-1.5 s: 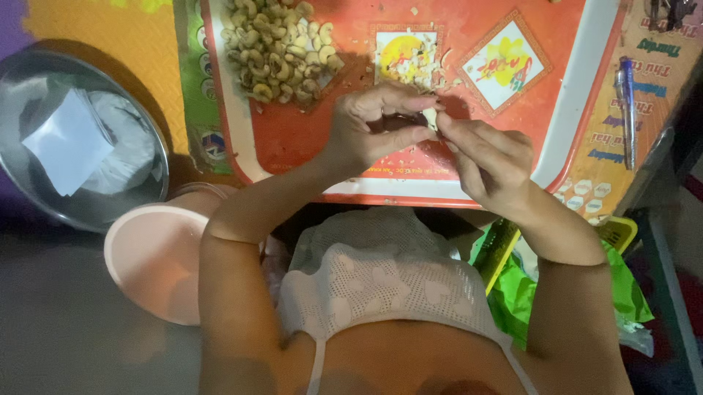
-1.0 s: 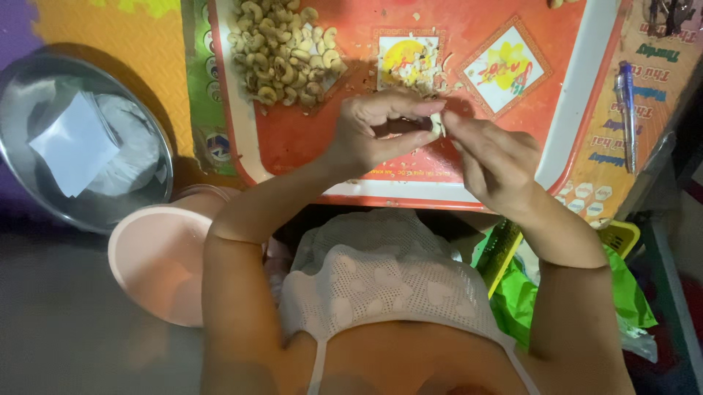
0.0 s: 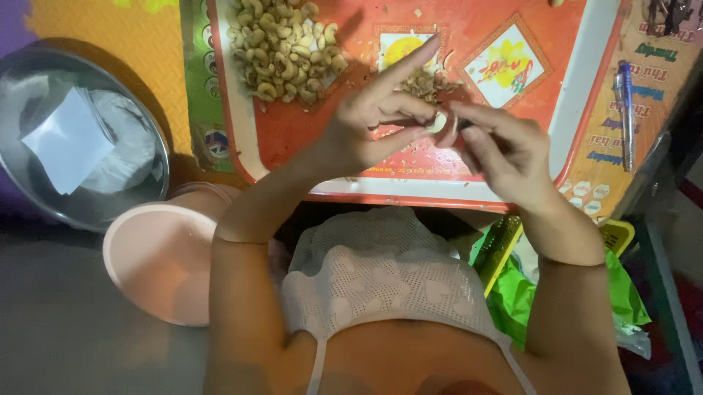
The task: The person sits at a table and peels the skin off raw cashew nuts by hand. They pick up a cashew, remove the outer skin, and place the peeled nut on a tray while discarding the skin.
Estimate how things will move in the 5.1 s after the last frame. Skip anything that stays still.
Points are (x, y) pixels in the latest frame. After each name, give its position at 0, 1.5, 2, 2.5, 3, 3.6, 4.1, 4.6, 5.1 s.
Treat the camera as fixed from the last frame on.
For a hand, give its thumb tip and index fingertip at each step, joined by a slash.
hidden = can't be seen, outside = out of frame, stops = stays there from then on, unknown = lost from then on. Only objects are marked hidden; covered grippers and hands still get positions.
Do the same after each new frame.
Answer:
small dark peeling knife: (464, 124) hidden hidden hidden hidden (448, 134) (462, 137) (469, 123) (454, 135)
cashew nut: (437, 122) (435, 112) (438, 117) (439, 123) (436, 121) (435, 127) (439, 133) (432, 100) (436, 115)
left hand: (431, 137)/(427, 44) (429, 129)/(436, 97) (430, 130)/(442, 98) (432, 138)/(446, 106) (430, 132)/(444, 92) (425, 123)/(442, 98) (427, 130)/(445, 93) (420, 109)/(437, 88) (431, 124)/(444, 100)
right hand: (469, 133)/(455, 104) (458, 130)/(441, 115) (459, 131)/(442, 118) (463, 133)/(444, 123) (456, 135)/(442, 120) (456, 139)/(444, 116) (464, 142)/(445, 122) (472, 131)/(471, 97) (453, 144)/(453, 113)

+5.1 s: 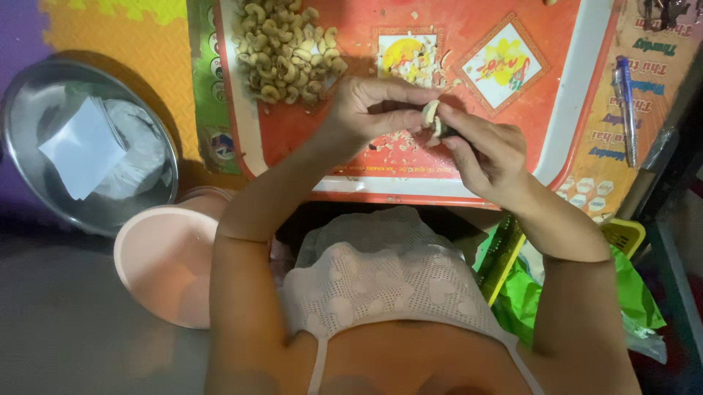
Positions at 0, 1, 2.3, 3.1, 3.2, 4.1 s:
right hand: (449, 140)/(447, 109) (447, 135)/(437, 107) (451, 132)/(443, 103) stops

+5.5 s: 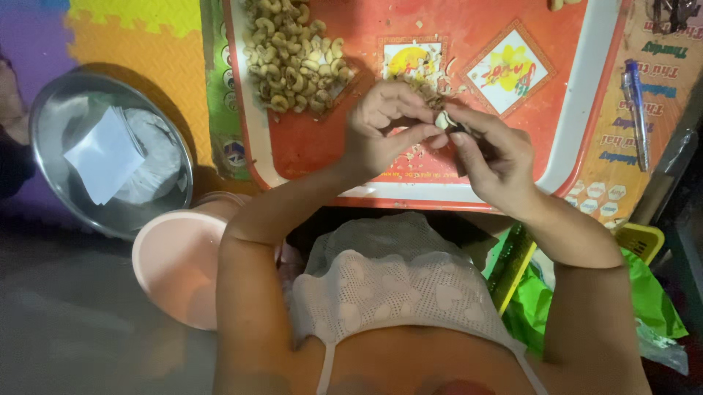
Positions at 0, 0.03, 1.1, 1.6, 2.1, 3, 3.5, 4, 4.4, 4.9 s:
small dark peeling knife: (459, 129) (459, 130) (460, 106) (451, 123) (459, 106) (406, 133) (442, 92) (491, 133) (451, 144) (429, 159)
cashew nut: (442, 120) (441, 121) (426, 108) hidden hidden hidden hidden hidden hidden hidden
cashew nut: hidden hidden hidden hidden hidden hidden hidden (421, 102) (401, 133) (406, 145)
left hand: (435, 131)/(422, 99) (434, 131)/(421, 103) (420, 115)/(424, 100) (438, 50)/(440, 30) (457, 5)/outside (315, 86)/(311, 102) (332, 62)/(337, 54) (422, 121)/(423, 72) (405, 154)/(397, 118) (415, 166)/(409, 130)
right hand: (457, 132)/(447, 110) (457, 133)/(446, 110) (465, 115)/(443, 88) (435, 132)/(437, 113) (448, 113)/(447, 106) (406, 140)/(389, 109) (437, 100)/(420, 77) (491, 145)/(489, 105) (461, 150)/(448, 117) (443, 159)/(428, 136)

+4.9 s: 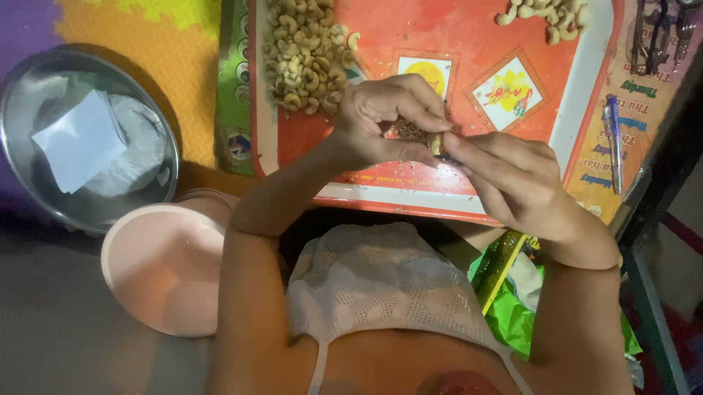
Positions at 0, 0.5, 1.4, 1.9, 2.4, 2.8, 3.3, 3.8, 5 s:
small dark peeling knife: (451, 160) (451, 157) (450, 150) (451, 146) (453, 142) (470, 126) (453, 118) (464, 119) hidden
cashew nut: (435, 144) (438, 141) (438, 140) (444, 122) (437, 133) (436, 123) (443, 103) (443, 101) (434, 87)
left hand: (440, 165)/(442, 129) (448, 161)/(449, 125) (444, 159)/(450, 124) (440, 143)/(448, 104) (435, 149)/(443, 114) (436, 134)/(440, 108) (441, 118)/(450, 90) (435, 116)/(437, 93) (430, 93)/(432, 75)
right hand: (463, 162)/(454, 137) (462, 150)/(440, 133) (465, 156)/(449, 136) (497, 133)/(477, 112) (469, 143)/(462, 119) (463, 116)/(455, 109) (488, 128)/(465, 105) (476, 129)/(469, 94) (465, 106)/(454, 85)

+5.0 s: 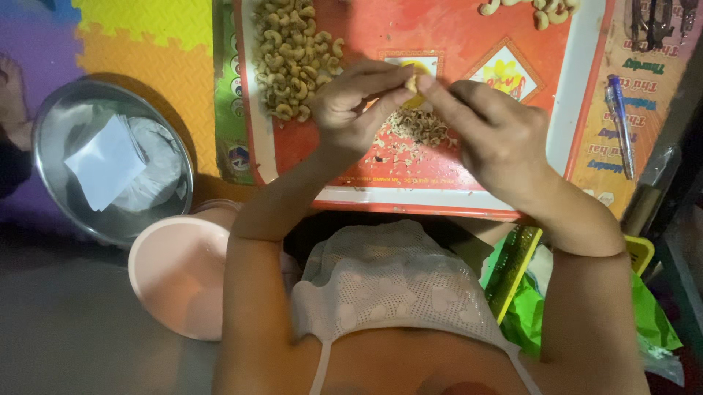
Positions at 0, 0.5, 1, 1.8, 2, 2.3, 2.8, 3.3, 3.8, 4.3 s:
small dark peeling knife: hidden (433, 107) (434, 109) (436, 113) (437, 122) (448, 114) (464, 100) (441, 123) hidden hidden
cashew nut: (412, 84) (414, 95) (412, 88) (417, 101) (419, 112) (416, 110) (418, 101) (417, 105) stops
left hand: (409, 91)/(407, 74) (413, 107)/(410, 89) (409, 94)/(410, 74) (417, 118)/(413, 85) (417, 127)/(418, 93) (415, 125)/(412, 89) (421, 119)/(418, 90) (412, 113)/(416, 94) (415, 119)/(416, 98) (416, 118)/(416, 89)
right hand: (444, 101)/(427, 82) (447, 115)/(436, 85) (446, 103)/(427, 86) (446, 126)/(429, 90) (449, 131)/(429, 98) (448, 114)/(429, 95) (479, 115)/(461, 78) (453, 129)/(443, 95) (456, 118)/(429, 103) (447, 117)/(430, 99)

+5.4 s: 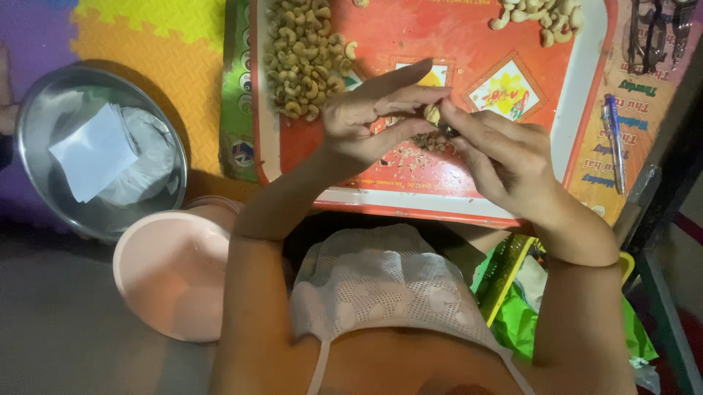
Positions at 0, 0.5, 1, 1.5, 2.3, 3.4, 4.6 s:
small dark peeling knife: (448, 129) (452, 131) hidden hidden hidden (469, 96) (463, 107)
cashew nut: (432, 113) (430, 111) (429, 115) (430, 115) (435, 124) (427, 140) (393, 64)
left hand: (433, 129)/(440, 97) (431, 121)/(431, 93) (435, 127)/(440, 93) (435, 130)/(437, 94) (442, 142)/(439, 98) (420, 141)/(432, 128) (390, 71)/(395, 55)
right hand: (459, 136)/(449, 105) (463, 131)/(444, 106) (470, 124)/(446, 110) (472, 123)/(457, 109) (462, 137)/(450, 118) (473, 103)/(465, 73) (469, 118)/(454, 87)

